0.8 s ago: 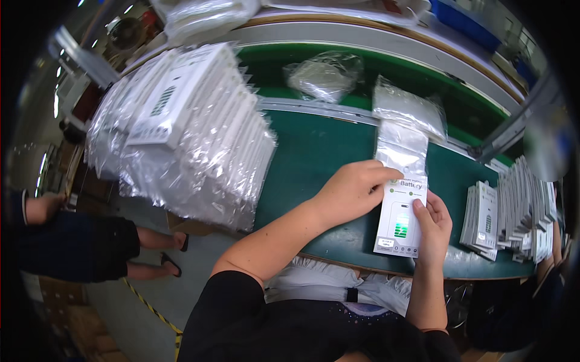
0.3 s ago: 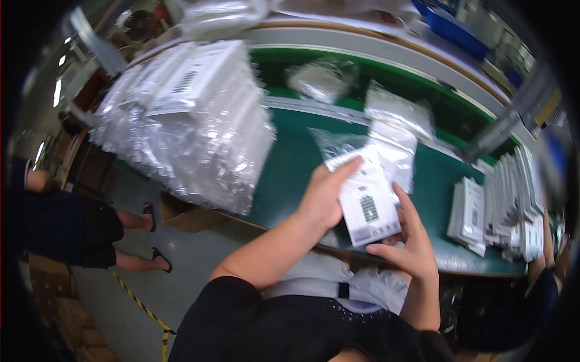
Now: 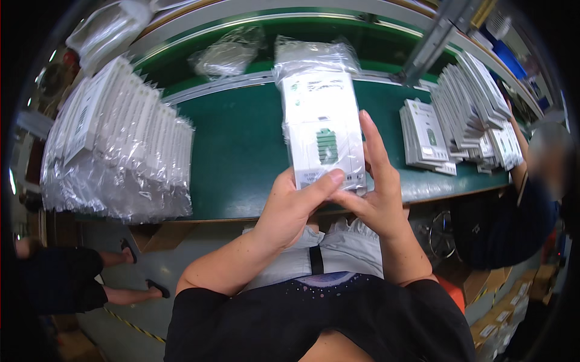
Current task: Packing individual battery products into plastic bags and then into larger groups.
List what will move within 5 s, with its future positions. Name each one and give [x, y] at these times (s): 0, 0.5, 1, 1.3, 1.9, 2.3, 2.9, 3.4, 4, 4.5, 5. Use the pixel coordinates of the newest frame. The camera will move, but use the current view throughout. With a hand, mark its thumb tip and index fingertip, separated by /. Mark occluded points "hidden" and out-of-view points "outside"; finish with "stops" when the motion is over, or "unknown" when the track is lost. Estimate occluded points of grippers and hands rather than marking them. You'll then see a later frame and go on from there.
white battery box: [324, 134] [360, 184] [306, 184] [201, 136] [82, 115] [94, 100] [102, 86] [97, 96] [83, 101] stops
clear plastic bag: [322, 131] [359, 185] [301, 188] [197, 144] [80, 131] [92, 119] [101, 105] [97, 117] [78, 118] stops
left hand: [333, 169]/[343, 158] [313, 173]/[354, 182] [283, 207]/[292, 168] [173, 206]/[147, 149] [80, 116]/[72, 99] [62, 197]/[70, 188] [79, 149]/[97, 130] [42, 170]/[63, 112] [69, 128]/[92, 105] [99, 152]/[116, 136] [104, 161]/[116, 152]
right hand: [327, 190]/[358, 116] [314, 230]/[311, 224] [356, 159]/[352, 159] [366, 151]/[357, 150] [349, 152]/[339, 150] [216, 145]/[218, 106] [115, 99]/[143, 58] [88, 106]/[119, 52] [120, 90]/[160, 59] [157, 133]/[192, 136] [158, 132]/[193, 137]

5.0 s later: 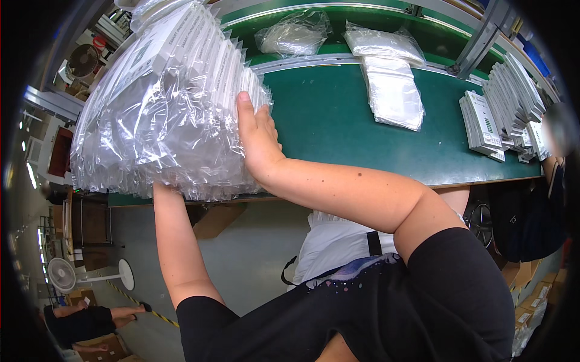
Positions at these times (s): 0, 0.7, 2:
white battery box: [485, 120] [485, 120] [431, 149]
left hand: [155, 136]/[167, 128] [275, 211]/[273, 203] [393, 105]/[393, 99]
right hand: [241, 97]/[266, 111] [453, 97]/[450, 92] [435, 138]/[409, 119]

